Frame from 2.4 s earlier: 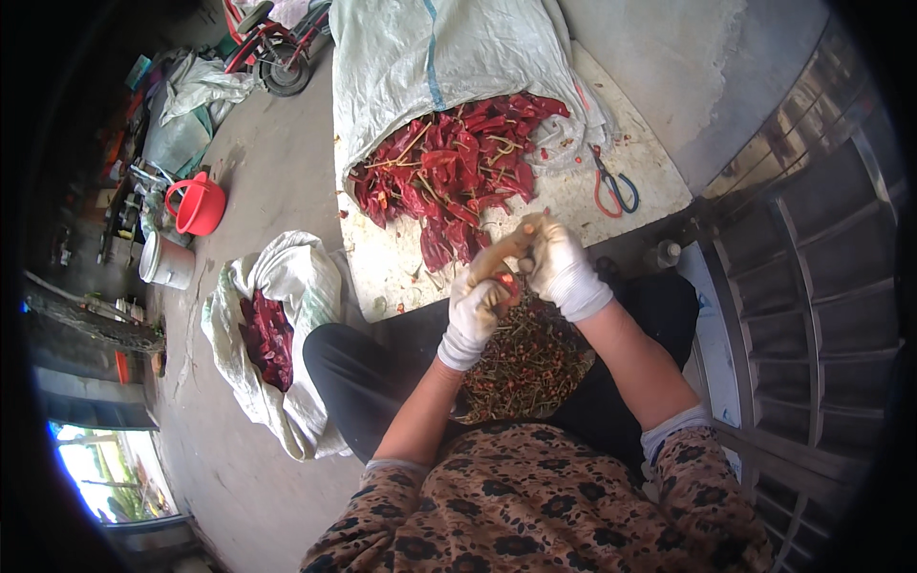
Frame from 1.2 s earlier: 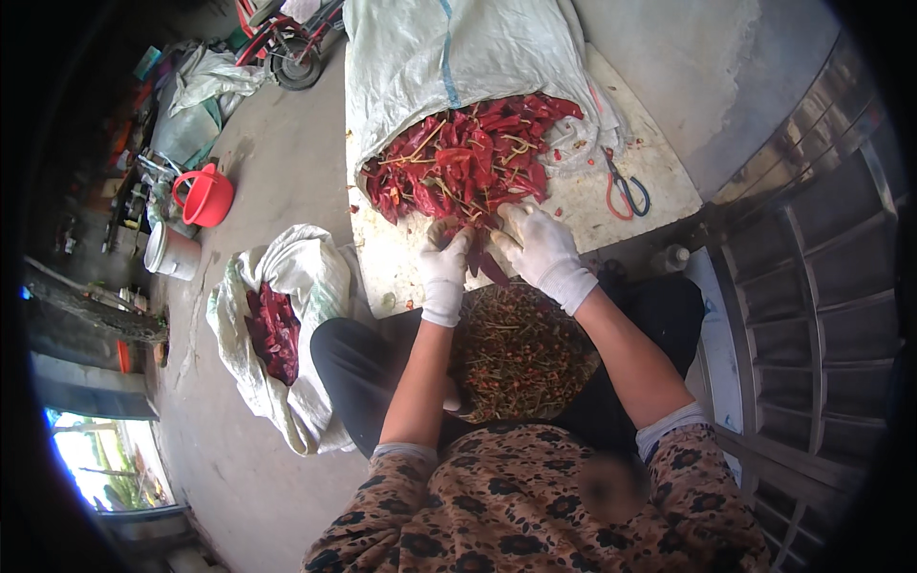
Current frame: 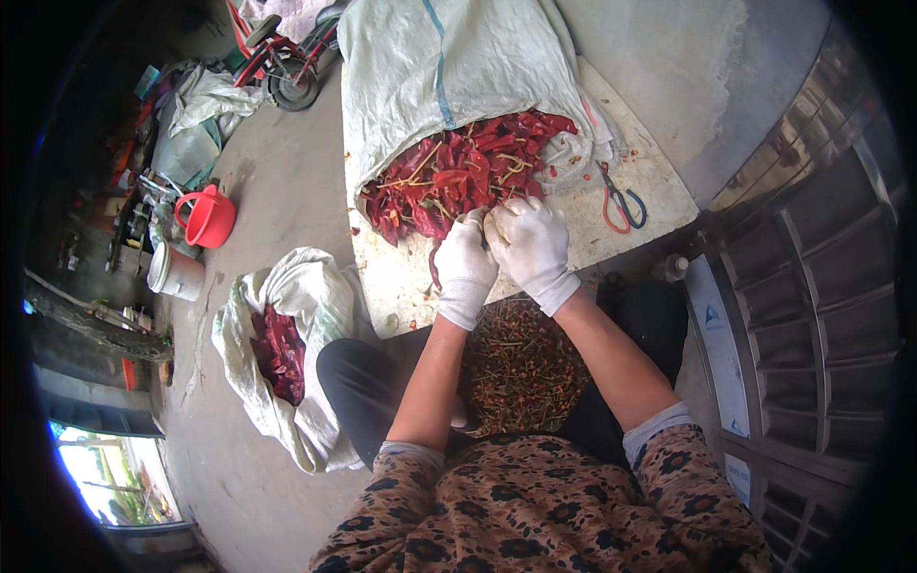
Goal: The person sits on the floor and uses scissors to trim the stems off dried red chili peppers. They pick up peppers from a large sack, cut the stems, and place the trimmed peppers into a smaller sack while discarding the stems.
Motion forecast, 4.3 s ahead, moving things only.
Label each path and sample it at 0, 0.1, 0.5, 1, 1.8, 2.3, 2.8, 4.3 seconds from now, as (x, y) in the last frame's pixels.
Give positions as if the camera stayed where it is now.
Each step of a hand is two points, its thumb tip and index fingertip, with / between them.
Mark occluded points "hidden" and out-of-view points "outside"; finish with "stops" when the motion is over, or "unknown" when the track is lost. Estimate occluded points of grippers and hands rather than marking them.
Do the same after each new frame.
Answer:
long dried red chili pepper: (484, 236) (487, 236) (495, 220) (511, 234) (502, 243) (363, 269) hidden hidden
left hand: (489, 229)/(485, 209) (489, 228)/(487, 208) (495, 218)/(489, 203) (493, 213)/(486, 199) (469, 202)/(473, 193) (325, 253)/(327, 243) (489, 342)/(485, 333) (499, 338)/(503, 343)
right hand: (491, 214)/(502, 223) (498, 206)/(502, 217) (508, 188)/(506, 199) (505, 201)/(505, 210) (546, 175)/(536, 178) (541, 194)/(533, 211) (578, 191)/(565, 191) (530, 243)/(530, 234)

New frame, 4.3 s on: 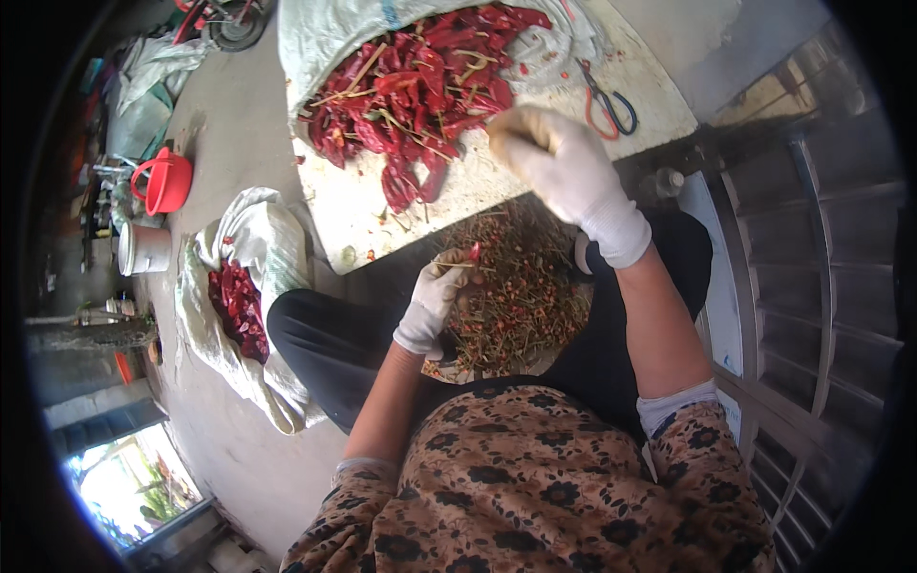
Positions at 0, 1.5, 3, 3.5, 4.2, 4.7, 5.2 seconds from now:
small red chili pepper piece: (471, 256) (484, 248) (386, 278) (351, 326) hidden hidden hidden
left hand: (468, 263)/(474, 268) (488, 261)/(486, 244) (388, 281)/(405, 264) (363, 332)/(356, 312) (224, 354)/(221, 345) (239, 252)/(229, 243) (239, 306)/(229, 297)
right hand: (496, 147)/(495, 137) (488, 168)/(468, 148) (429, 289)/(439, 284) (375, 342)/(398, 342) (332, 369)/(378, 395) (456, 272)/(478, 264) (442, 178)/(451, 173)

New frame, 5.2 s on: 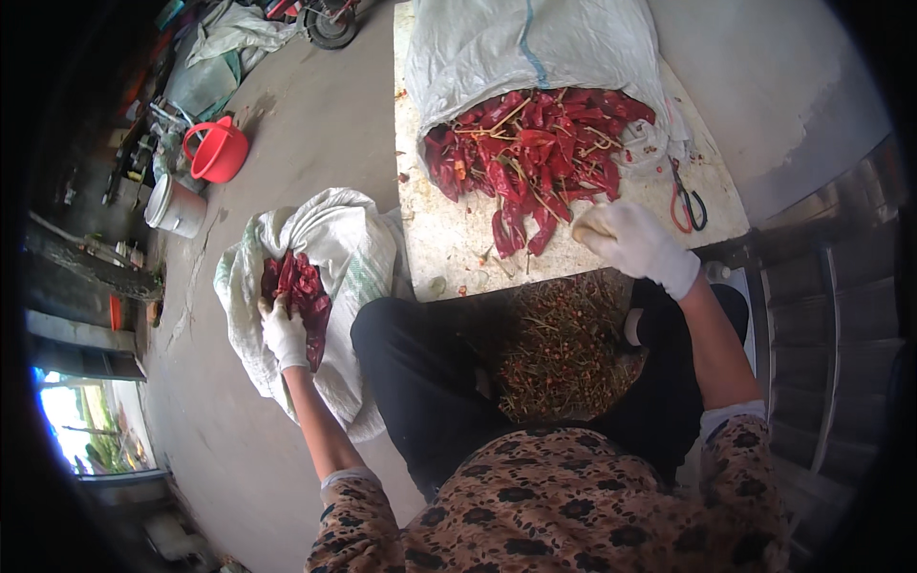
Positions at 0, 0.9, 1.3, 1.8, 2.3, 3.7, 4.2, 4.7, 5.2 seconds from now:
handful of dried red chili peppers: hidden hidden (548, 263) (462, 201) (476, 196) (499, 237) (524, 243) (549, 247) (551, 270)
left hand: (292, 302)/(284, 290) (527, 258)/(517, 244) (559, 273)/(548, 260) (487, 198)/(477, 199) (496, 190)/(494, 182) (521, 240)/(513, 203) (539, 239)/(540, 230) (565, 255)/(555, 237) (560, 270)/(556, 250)
right hand: (580, 239)/(580, 236) (545, 242)/(551, 228) (562, 232)/(562, 250) (556, 325)/(562, 303) (558, 231)/(564, 218) (562, 230)/(551, 256) (563, 235)/(558, 216) (571, 225)/(582, 224) (612, 197)/(608, 225)

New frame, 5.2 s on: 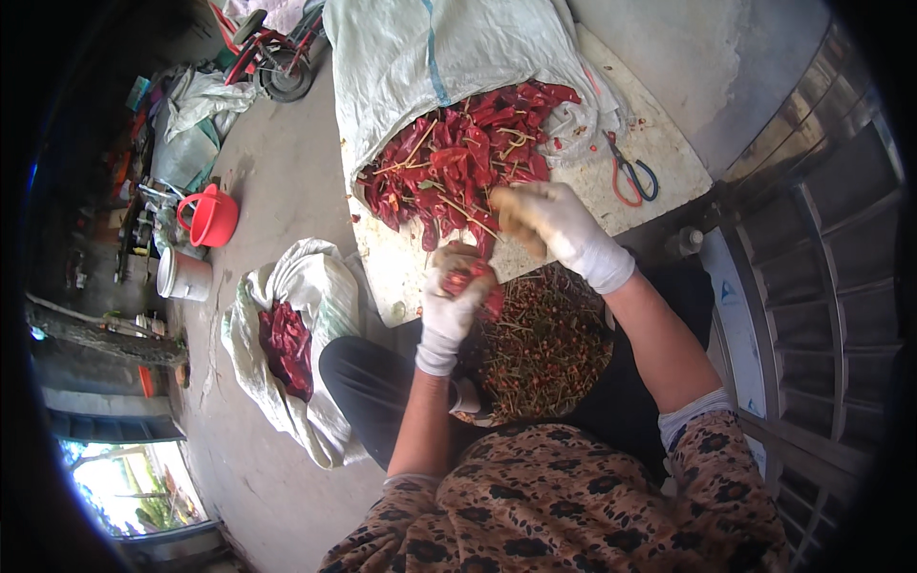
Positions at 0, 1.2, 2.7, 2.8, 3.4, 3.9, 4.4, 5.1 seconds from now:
handful of dried red chili peppers: hidden hidden hidden hidden (467, 247) (458, 280) (421, 265) (441, 269)
left hand: (478, 280)/(472, 262) (288, 303)/(275, 290) (444, 268)/(439, 258) (446, 266)/(447, 254) (482, 257)/(474, 234) (476, 276)/(476, 266) (444, 266)/(435, 253) (453, 264)/(443, 256)
right hand: (499, 202)/(507, 229) (488, 238)/(506, 239) (488, 249)/(525, 242) (491, 239)/(522, 236) (484, 243)/(491, 225) (473, 251)/(477, 246) (489, 263)/(508, 255) (467, 248)/(477, 238)

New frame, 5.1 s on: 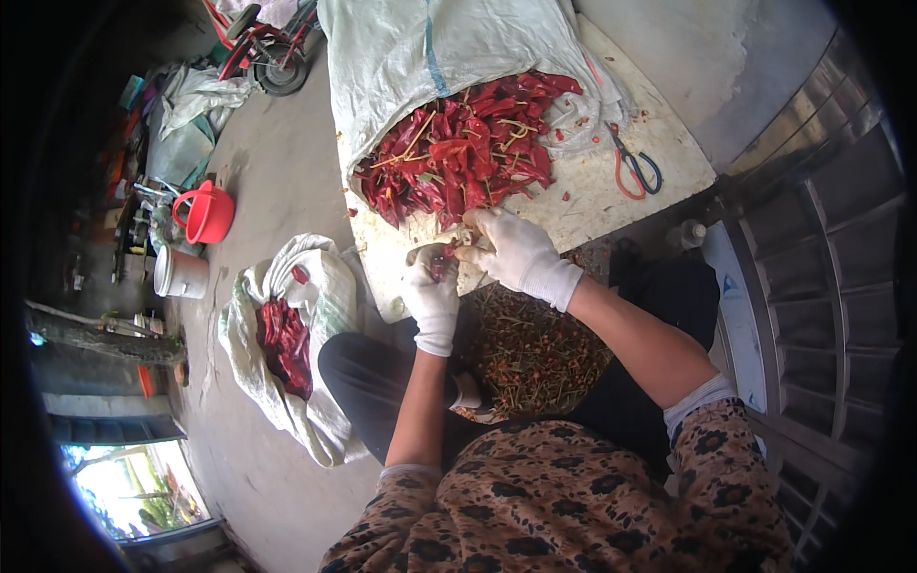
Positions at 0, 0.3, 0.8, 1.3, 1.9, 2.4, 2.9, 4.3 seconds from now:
handful of dried red chili peppers: (441, 264) (452, 279) (478, 289) (445, 233) (428, 246) (453, 269) (445, 273) hidden
left hand: (453, 258)/(443, 250) (479, 272)/(474, 255) (495, 303)/(498, 283) (446, 239)/(444, 209) (449, 238)/(437, 224) (479, 267)/(468, 248) (480, 272)/(449, 226) (467, 210)/(449, 186)
right hand: (468, 242)/(478, 232) (465, 251)/(475, 240) (503, 211)/(496, 229) (505, 270)/(506, 252) (482, 241)/(490, 228) (471, 219)/(473, 224) (491, 177)/(483, 198) (510, 285)/(518, 278)

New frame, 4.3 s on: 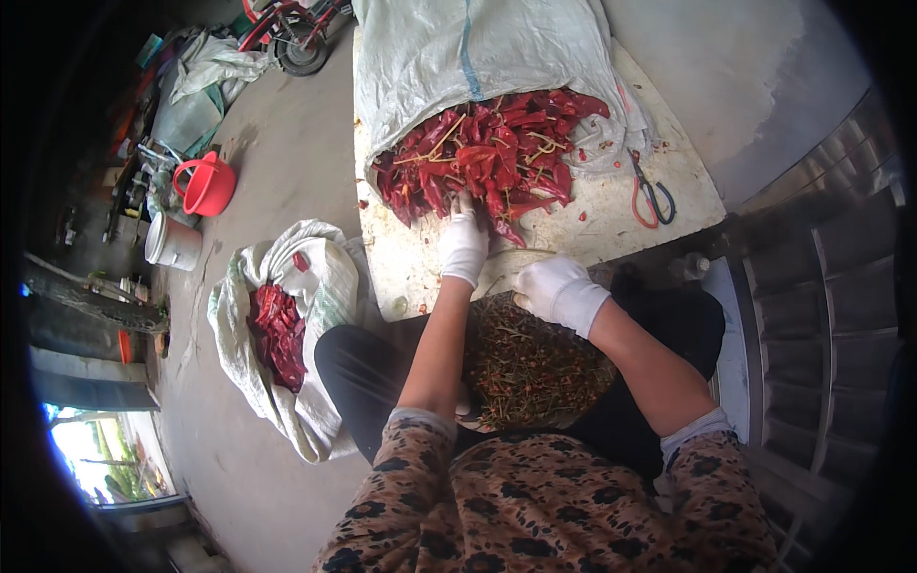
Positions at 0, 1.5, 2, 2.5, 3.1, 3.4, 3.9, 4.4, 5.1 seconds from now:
handful of dried red chili peppers: hidden hidden hidden (480, 258) (515, 286) (494, 297) (451, 236) (481, 271) (459, 298)
left hand: (481, 217)/(467, 191) (543, 349)/(542, 341) (455, 237)/(470, 217) (484, 260)/(481, 240) (535, 288)/(539, 286) (522, 299)/(500, 286) (464, 233)/(454, 220) (496, 271)/(484, 248) (478, 287)/(471, 271)
right hand: (521, 298)/(528, 292) (524, 224)/(509, 233) (521, 248)/(533, 244) (487, 242)/(500, 238) (533, 199)/(527, 206) (523, 229)/(542, 232) (515, 248)/(529, 241) (493, 250)/(507, 246) (532, 253)/(544, 243)

